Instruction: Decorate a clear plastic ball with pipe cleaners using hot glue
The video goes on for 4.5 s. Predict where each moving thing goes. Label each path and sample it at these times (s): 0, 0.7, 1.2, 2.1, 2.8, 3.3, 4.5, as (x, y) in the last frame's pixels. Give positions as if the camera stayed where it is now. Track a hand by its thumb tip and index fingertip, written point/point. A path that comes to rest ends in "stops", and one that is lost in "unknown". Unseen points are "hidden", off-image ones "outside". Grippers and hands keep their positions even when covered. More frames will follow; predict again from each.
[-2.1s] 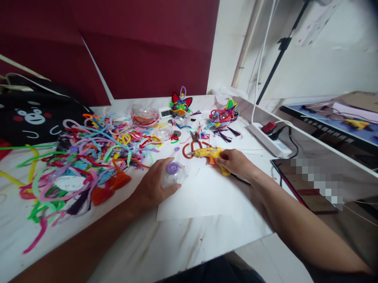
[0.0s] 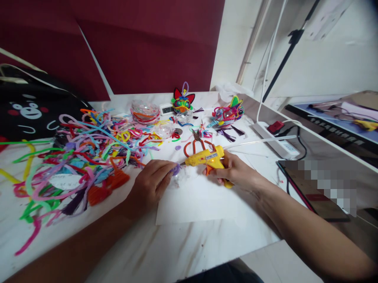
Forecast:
yellow hot glue gun: (210, 158) (210, 160) (210, 160) (211, 160) (212, 161) (212, 161) (218, 156)
right hand: (206, 175)/(212, 162) (206, 175)/(212, 163) (208, 175)/(213, 164) (209, 175)/(213, 163) (210, 175)/(213, 165) (209, 175)/(212, 165) (214, 172)/(219, 161)

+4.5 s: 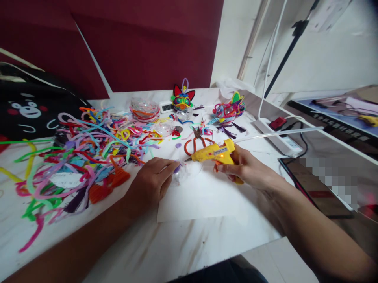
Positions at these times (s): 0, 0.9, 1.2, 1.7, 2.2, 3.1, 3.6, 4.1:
yellow hot glue gun: (219, 153) (208, 153) (216, 154) stops
right hand: (214, 169)/(219, 158) (213, 156)/(210, 152) (193, 163)/(183, 163) (185, 164)/(177, 165) (185, 164)/(178, 164) (182, 165)/(178, 167) (182, 165)/(179, 169) (183, 168)/(182, 171)

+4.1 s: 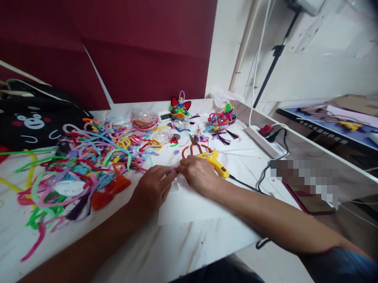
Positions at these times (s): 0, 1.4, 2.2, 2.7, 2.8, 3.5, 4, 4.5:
left hand: (172, 178)/(180, 174) (169, 182)/(178, 175) (170, 182)/(177, 173) (174, 184)/(182, 167) (174, 185)/(182, 167) (174, 187)/(181, 166) (174, 185)/(181, 167) (173, 184)/(181, 170)
right hand: (182, 173)/(181, 176) (181, 175)/(179, 177) (180, 180)/(177, 179) (182, 181)/(178, 180) (181, 182)/(178, 180) (180, 185)/(177, 182) (182, 186)/(178, 184) (179, 189)/(177, 187)

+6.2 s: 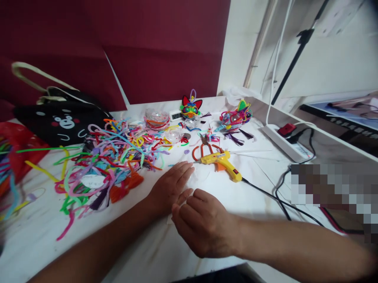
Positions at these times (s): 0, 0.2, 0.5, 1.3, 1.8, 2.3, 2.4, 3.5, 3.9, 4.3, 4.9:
orange pipe cleaner: hidden hidden hidden (128, 163) (83, 132) (124, 151) (127, 156) (144, 145) (151, 140) (198, 152) (202, 154)
mint green pipe cleaner: hidden hidden hidden hidden (95, 119) (131, 138) (139, 145) (156, 124) (148, 172) stops
left hand: (189, 186)/(195, 169) (188, 186)/(196, 170) (186, 184)/(196, 170) (129, 162)/(124, 170) (68, 123)/(81, 122) (98, 134)/(100, 134) (107, 137)/(108, 135) unknown
right hand: (178, 221)/(182, 226) (178, 221)/(181, 226) (177, 220)/(179, 223) (178, 215)/(182, 220) (179, 215)/(183, 220) (176, 178)/(167, 168) (159, 169)/(151, 148) (147, 132)/(146, 133) (148, 132)/(143, 145) (190, 148)/(191, 157) (197, 159)/(193, 159)

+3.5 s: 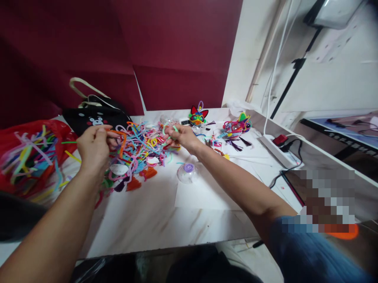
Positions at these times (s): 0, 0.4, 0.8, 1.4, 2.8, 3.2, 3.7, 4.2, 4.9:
orange pipe cleaner: (163, 142) (169, 139) (203, 151) (206, 153) (206, 168) (208, 165) (209, 160) (209, 156) (214, 151)
mint green pipe cleaner: (171, 128) (161, 166) stops
right hand: (165, 134)/(164, 134) (168, 133)/(163, 142) (197, 147)/(197, 154) (201, 156)/(199, 156) (193, 163)/(193, 171) (197, 158)/(197, 168) (203, 147)/(199, 155) (207, 143)/(203, 150) (210, 140)/(207, 148)

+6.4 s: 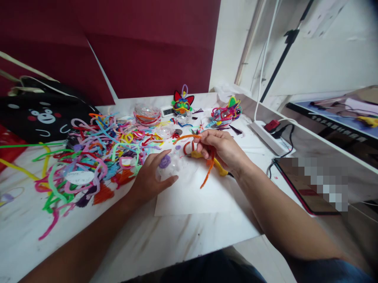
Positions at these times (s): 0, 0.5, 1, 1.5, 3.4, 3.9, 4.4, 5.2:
yellow hot glue gun: (214, 161) (214, 161) (214, 161) hidden (208, 154) (207, 152) (203, 134) (207, 155)
clear plastic ball with purple spiral: (169, 165) (172, 169) (170, 169) (166, 166) (154, 158) (159, 159) (163, 161) (166, 168)
orange pipe cleaner: (211, 146) (206, 158) (205, 163) (206, 169) (194, 188) stops
left hand: (177, 176)/(170, 152) (180, 177)/(171, 160) (176, 180)/(168, 153) (179, 177)/(167, 151) (172, 166)/(150, 141) (173, 168)/(155, 145) (177, 172)/(162, 148) (180, 179)/(166, 151)
right hand: (200, 141)/(199, 142) (194, 150)/(195, 156) (195, 158)/(196, 159) (198, 167)/(198, 168) (206, 164)/(211, 146) (211, 160)/(210, 145) (208, 144)/(215, 133) (203, 169)/(207, 158)

